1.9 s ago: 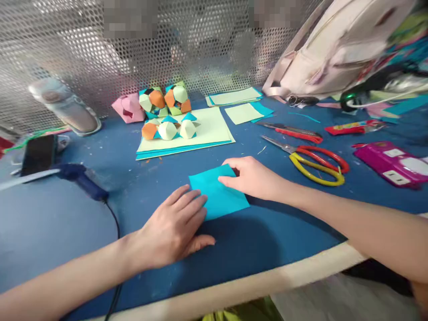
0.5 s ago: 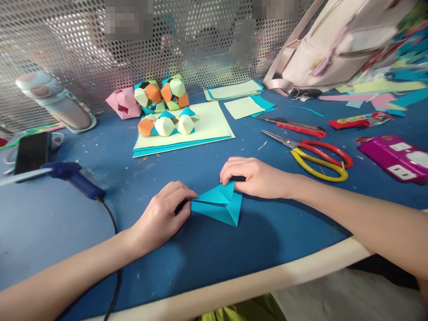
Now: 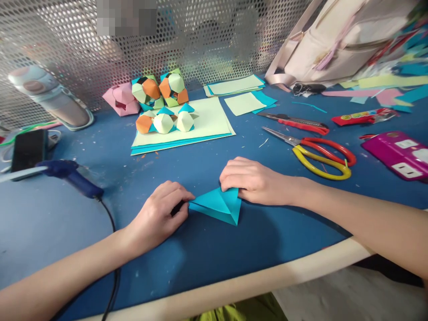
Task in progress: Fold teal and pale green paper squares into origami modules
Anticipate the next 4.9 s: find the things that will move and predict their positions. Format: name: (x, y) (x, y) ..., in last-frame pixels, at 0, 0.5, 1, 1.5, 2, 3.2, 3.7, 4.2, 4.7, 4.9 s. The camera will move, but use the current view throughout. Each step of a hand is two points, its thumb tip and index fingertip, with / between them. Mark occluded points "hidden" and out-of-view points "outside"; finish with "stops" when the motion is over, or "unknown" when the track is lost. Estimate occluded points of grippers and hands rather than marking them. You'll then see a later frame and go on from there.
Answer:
left hand: (187, 200)/(196, 202) (186, 205)/(197, 205) (187, 202)/(196, 204) (186, 202)/(195, 204) (186, 204)/(194, 204) (190, 203)/(193, 205) (191, 202)/(194, 205) (188, 201)/(194, 204) (224, 284)/(233, 226) (218, 269)/(217, 212)
right hand: (228, 184)/(228, 195) (230, 192)/(219, 195) (228, 193)/(229, 197) (229, 202)/(232, 206) (228, 204)/(235, 207) (235, 203)/(245, 209) (236, 204)/(246, 211) (245, 211)/(249, 214) (244, 214)/(250, 219) (242, 214)/(249, 219)

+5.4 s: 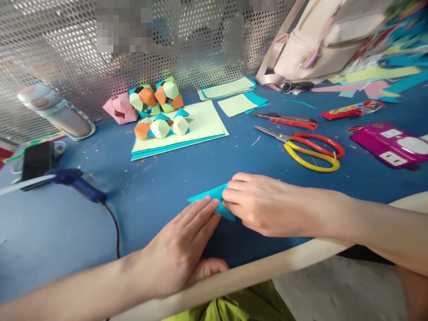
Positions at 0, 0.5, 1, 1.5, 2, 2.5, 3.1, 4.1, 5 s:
teal creased paper square: (218, 198) (225, 191) (219, 199) (222, 198) (221, 192) (220, 193) (220, 199) (210, 184) (212, 189)
left hand: (222, 268)/(224, 214) (230, 276)/(228, 222) (224, 273)/(224, 218) (224, 273)/(221, 218) (227, 266)/(220, 205) (227, 260)/(219, 205) (216, 234)/(204, 204) (191, 187)/(185, 193) (184, 185)/(188, 186)
right hand: (238, 213)/(245, 217) (208, 250)/(197, 206) (217, 241)/(218, 185) (222, 227)/(224, 175) (219, 250)/(211, 194) (214, 245)/(208, 190) (229, 229)/(228, 174) (219, 176)/(220, 141) (224, 179)/(205, 164)

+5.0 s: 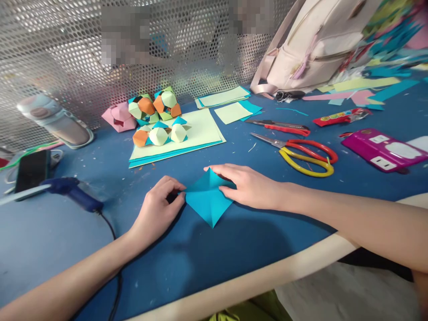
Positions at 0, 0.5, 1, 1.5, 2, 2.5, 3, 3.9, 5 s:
teal creased paper square: (210, 196) (209, 206) (207, 207) (207, 208) (208, 211) (209, 205) (202, 184) (192, 198) (201, 187)
left hand: (182, 192)/(186, 194) (180, 194)/(187, 196) (172, 193)/(186, 191) (200, 216)/(198, 206) (203, 219)/(204, 212) (204, 222)/(189, 209) (178, 188)/(168, 161) (186, 192)/(187, 180) (186, 200)/(184, 207)
right hand: (222, 185)/(203, 171) (222, 193)/(202, 190) (221, 201)/(209, 204) (221, 201)/(212, 206) (219, 217)/(210, 207) (230, 206)/(242, 203) (220, 177)/(231, 189) (201, 186)/(222, 197) (212, 186)/(204, 186)

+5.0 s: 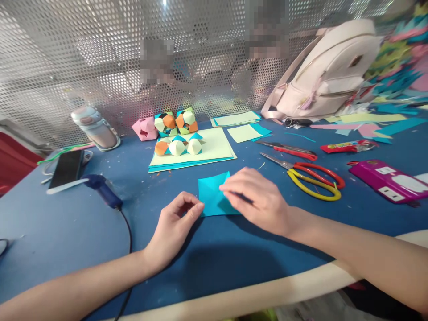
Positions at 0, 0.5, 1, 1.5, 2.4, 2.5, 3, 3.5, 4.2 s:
left hand: (202, 204)/(199, 210) (211, 221)/(206, 233) (217, 227)/(211, 239) (218, 228)/(212, 241) (206, 227)/(210, 243) (200, 230)/(197, 250) (216, 237)/(216, 241) (212, 217)/(212, 222) (212, 214)/(213, 216)
right hand: (227, 194)/(221, 192) (218, 221)/(216, 230) (219, 222)/(220, 232) (223, 228)/(224, 241) (229, 175)/(239, 183) (227, 178)/(236, 184) (290, 145)/(285, 147) (234, 181)/(232, 180) (281, 130)/(283, 139)

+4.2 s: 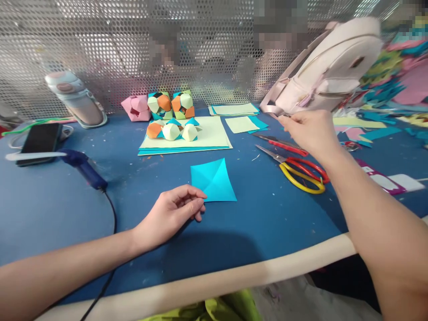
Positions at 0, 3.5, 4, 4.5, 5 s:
left hand: (205, 199)/(205, 201) outside/(95, 307) outside/(94, 290) outside/(113, 282) (136, 242)/(154, 231)

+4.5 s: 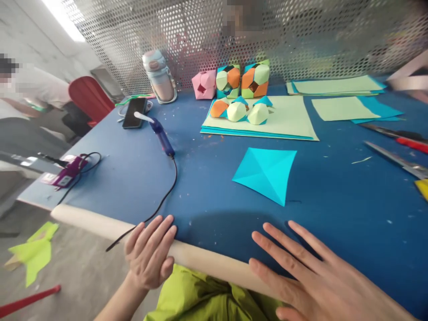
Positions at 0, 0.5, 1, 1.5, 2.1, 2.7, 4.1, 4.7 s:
teal creased paper square: (265, 172) (265, 172) (273, 170) (265, 183) (254, 182) (250, 177) (242, 182) (286, 190)
left hand: (169, 263)/(176, 230) (213, 210)/(227, 206) (250, 146)/(246, 137) (262, 167)/(267, 164) (254, 162)/(252, 157) (240, 150)/(233, 132) (237, 162)/(242, 149) (238, 143)/(243, 146)
right hand: (271, 303)/(246, 269) (297, 149)/(298, 134) (284, 155)/(285, 166) (279, 163)/(296, 180) (278, 168)/(276, 168) (296, 162)/(300, 171) (270, 181)/(259, 170) (348, 173)/(344, 179)

